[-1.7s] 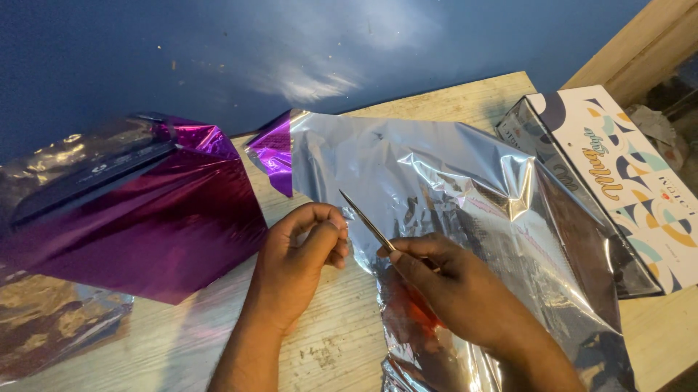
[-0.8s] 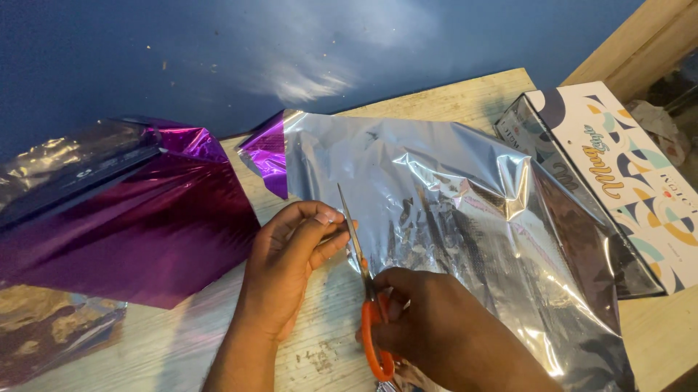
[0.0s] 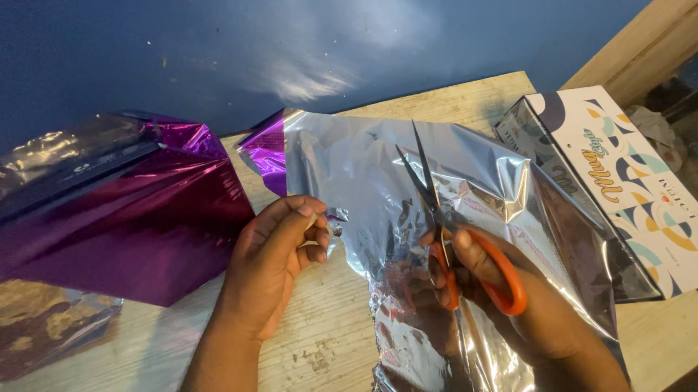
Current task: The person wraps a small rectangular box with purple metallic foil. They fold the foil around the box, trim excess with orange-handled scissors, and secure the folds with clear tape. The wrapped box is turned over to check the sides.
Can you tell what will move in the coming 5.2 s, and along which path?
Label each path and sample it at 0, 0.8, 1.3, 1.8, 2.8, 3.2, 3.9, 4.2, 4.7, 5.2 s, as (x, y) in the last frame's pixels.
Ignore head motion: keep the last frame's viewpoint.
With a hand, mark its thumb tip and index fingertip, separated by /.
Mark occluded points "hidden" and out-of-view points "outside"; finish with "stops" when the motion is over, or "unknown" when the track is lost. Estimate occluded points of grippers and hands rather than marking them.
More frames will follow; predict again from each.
orange-handled scissors: (440, 221) (386, 270) (368, 259) (367, 261) (370, 255) (382, 256) (386, 249) (382, 248) (384, 257) (387, 267)
small roll of clear tape: (311, 221) (316, 221) (312, 225) (309, 225) (301, 222) (306, 224) (353, 248) (351, 250) (351, 249) (353, 243)
left hand: (307, 213)/(324, 214) (311, 214)/(321, 194) (303, 214)/(311, 180) (302, 215)/(303, 178) (293, 216)/(316, 205) (299, 219)/(323, 203) (325, 214)/(328, 194) (299, 208)/(316, 210) (306, 218)/(323, 232) (322, 241)/(333, 249)
right hand: (463, 229)/(426, 252) (387, 314)/(378, 301) (372, 298)/(368, 286) (370, 298)/(365, 286) (376, 295)/(371, 284) (392, 288)/(380, 291) (398, 337)/(390, 254) (397, 333)/(395, 252) (419, 309)/(400, 258) (419, 316)/(399, 259)

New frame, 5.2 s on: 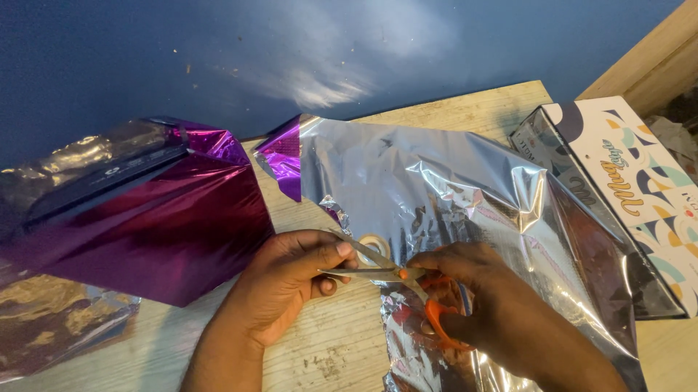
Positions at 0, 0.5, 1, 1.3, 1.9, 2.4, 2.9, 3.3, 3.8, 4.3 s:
orange-handled scissors: (402, 274) (440, 233) (418, 212) (414, 231) (343, 345) stops
box wrapped in purple foil: (150, 215) (150, 215) (150, 215) (150, 215) (150, 215) (150, 215) (150, 215) (150, 215) (205, 243) (197, 258)
piece of clear tape: hidden (342, 250) (291, 255) (242, 260) (10, 283) outside outside (167, 178) hidden hidden
left hand: (340, 247)/(351, 254) (337, 227)/(347, 228) (323, 231)/(338, 224) (250, 273)/(269, 249) outside unknown
right hand: (434, 327)/(415, 268) (448, 293)/(449, 246) (439, 257)/(433, 240) (410, 246)/(418, 225) (128, 287)/(80, 263) (41, 294)/(15, 379) (89, 306)/(83, 328) (201, 190)/(185, 179) (145, 196)/(151, 182) outside

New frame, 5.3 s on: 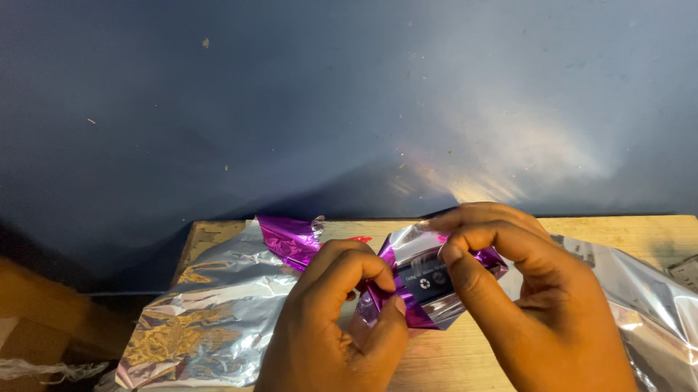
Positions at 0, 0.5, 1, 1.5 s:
left hand: (393, 306)/(386, 288) (400, 312)/(395, 285) (398, 315)/(394, 285) (403, 313)/(404, 281)
right hand: (450, 259)/(446, 262) (437, 288)/(429, 274) (434, 289)/(432, 281) (437, 293)/(440, 270)

